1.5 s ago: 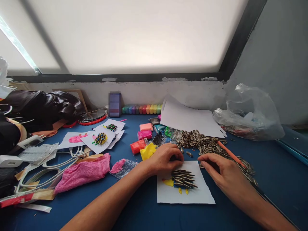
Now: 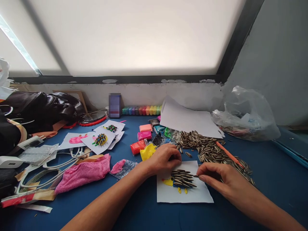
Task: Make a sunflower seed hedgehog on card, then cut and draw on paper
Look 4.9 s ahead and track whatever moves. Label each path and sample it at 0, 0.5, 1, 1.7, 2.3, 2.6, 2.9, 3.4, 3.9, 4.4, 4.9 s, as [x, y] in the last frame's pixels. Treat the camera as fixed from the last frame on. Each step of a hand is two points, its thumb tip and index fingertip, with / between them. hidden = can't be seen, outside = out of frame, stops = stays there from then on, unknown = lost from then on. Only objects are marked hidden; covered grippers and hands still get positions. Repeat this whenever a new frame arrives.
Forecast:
striped sunflower seed: hidden hidden hidden hidden hidden hidden hidden hidden [195, 156] [200, 170] [198, 184]
right hand: [198, 175]/[196, 181] [197, 176]/[198, 185] [195, 178]/[197, 185] [196, 177]/[197, 187] [200, 171]/[201, 178] [214, 160]/[212, 164] [209, 159]/[204, 163] [204, 159]/[196, 159] [201, 155]/[196, 160] [204, 170]/[201, 176] [204, 182]/[202, 190]

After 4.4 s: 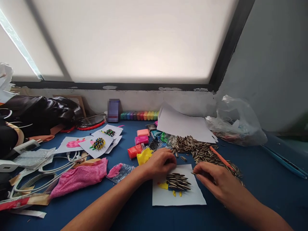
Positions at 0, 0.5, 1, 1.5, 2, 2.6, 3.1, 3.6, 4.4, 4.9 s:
striped sunflower seed: [193, 173] [192, 187] [190, 186] [189, 187] [189, 186] [191, 187] [190, 186] [188, 186] [189, 186] hidden
left hand: [174, 165]/[175, 168] [174, 165]/[175, 168] [174, 165]/[175, 167] [174, 165]/[175, 167] [174, 165]/[175, 167] [174, 165]/[175, 167] [175, 165]/[175, 167] [175, 165]/[175, 167] [174, 165]/[175, 167] [172, 152]/[178, 155]
right hand: [197, 173]/[195, 179] [198, 185]/[196, 193] [194, 184]/[194, 193] [194, 185]/[194, 194] [193, 186]/[194, 196] [197, 181]/[193, 186] [196, 187]/[193, 192] [194, 184]/[194, 195] [199, 181]/[195, 184] [203, 174]/[199, 176]

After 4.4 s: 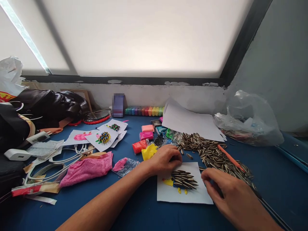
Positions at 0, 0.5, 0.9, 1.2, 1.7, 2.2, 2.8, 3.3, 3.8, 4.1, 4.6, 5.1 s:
yellow clay packet: [150, 151] [150, 151] [150, 151] [150, 151] [150, 151] [150, 151] [154, 153] [152, 150] [167, 173] [176, 166] [171, 169] [172, 176]
left hand: [179, 162]/[180, 165] [178, 149]/[184, 152] [164, 157]/[171, 155] [163, 162]/[169, 152] [165, 164]/[170, 159] [162, 165]/[171, 157] [154, 155]/[158, 151] [155, 149]/[156, 145] [180, 165]/[173, 161] [182, 172]/[180, 165] [179, 170]/[175, 167] [182, 169]/[177, 176]
right hand: [205, 180]/[201, 183] [209, 173]/[205, 175] [216, 169]/[206, 170] [211, 170]/[205, 169] [201, 163]/[200, 166] [193, 149]/[190, 152] [195, 153]/[192, 155] [195, 154]/[192, 154] [178, 174]/[176, 175] [184, 166]/[184, 167] [184, 168]/[180, 176] [182, 177]/[178, 180]

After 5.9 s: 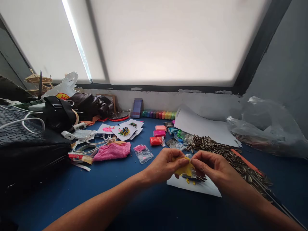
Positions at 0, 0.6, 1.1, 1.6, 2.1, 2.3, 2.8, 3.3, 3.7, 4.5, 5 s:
yellow clay packet: [185, 167] [180, 156] [176, 153] [171, 150] stops
clear packet of green clay: [183, 136] [183, 136] [183, 136] [183, 136] [184, 135] [186, 135] [206, 146] [204, 148] [204, 148] [209, 151] [209, 151]
left hand: [195, 160]/[187, 168] [182, 153]/[181, 149] [172, 142]/[176, 139] [180, 134]/[178, 133] [176, 135]/[177, 137] [178, 131]/[179, 131] [202, 143]/[201, 135] [201, 139]/[197, 138] [200, 139]/[197, 139] [210, 140]/[204, 144] [206, 134]/[203, 135]
right hand: [189, 160]/[192, 170] [197, 149]/[197, 158] [205, 152]/[204, 157] [206, 156]/[203, 160] [206, 157]/[202, 160] [206, 156]/[203, 161] [211, 143]/[209, 150] [207, 147]/[204, 149] [206, 147]/[204, 150] [211, 142]/[211, 150] [209, 144]/[208, 148]

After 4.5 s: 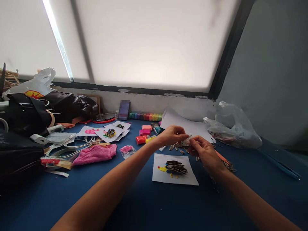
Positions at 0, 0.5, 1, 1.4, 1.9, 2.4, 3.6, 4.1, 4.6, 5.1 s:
clear packet of green clay: [185, 142] [185, 143] [186, 146] [186, 146] [188, 147] stops
left hand: [189, 136]/[185, 140] [186, 131]/[184, 132] [185, 139]/[184, 142] [187, 136]/[186, 142] [186, 141]/[185, 143] [187, 141]/[187, 137] [190, 140]/[189, 141] [192, 138]/[191, 140] [189, 139]/[186, 142] [190, 139]/[185, 143]
right hand: [189, 137]/[190, 144] [188, 139]/[187, 143] [186, 140]/[186, 141] [186, 140]/[186, 144] [186, 140]/[188, 142] [183, 144]/[185, 147] [185, 144]/[188, 149] [186, 142]/[182, 143] [186, 141]/[182, 143] [185, 142]/[185, 145]

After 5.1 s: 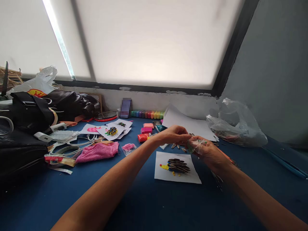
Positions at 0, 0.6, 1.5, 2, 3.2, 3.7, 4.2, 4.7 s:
left hand: [193, 138]/[188, 141] [193, 136]/[191, 139] [191, 134]/[190, 137] [189, 132]/[188, 135] [187, 128]/[186, 131] [190, 130]/[189, 134] [194, 134]/[192, 137] [194, 133]/[191, 136]
right hand: [188, 140]/[188, 143] [189, 139]/[185, 142] [189, 138]/[185, 141] [187, 141]/[184, 140] [188, 140]/[184, 137] [187, 138]/[185, 140] stops

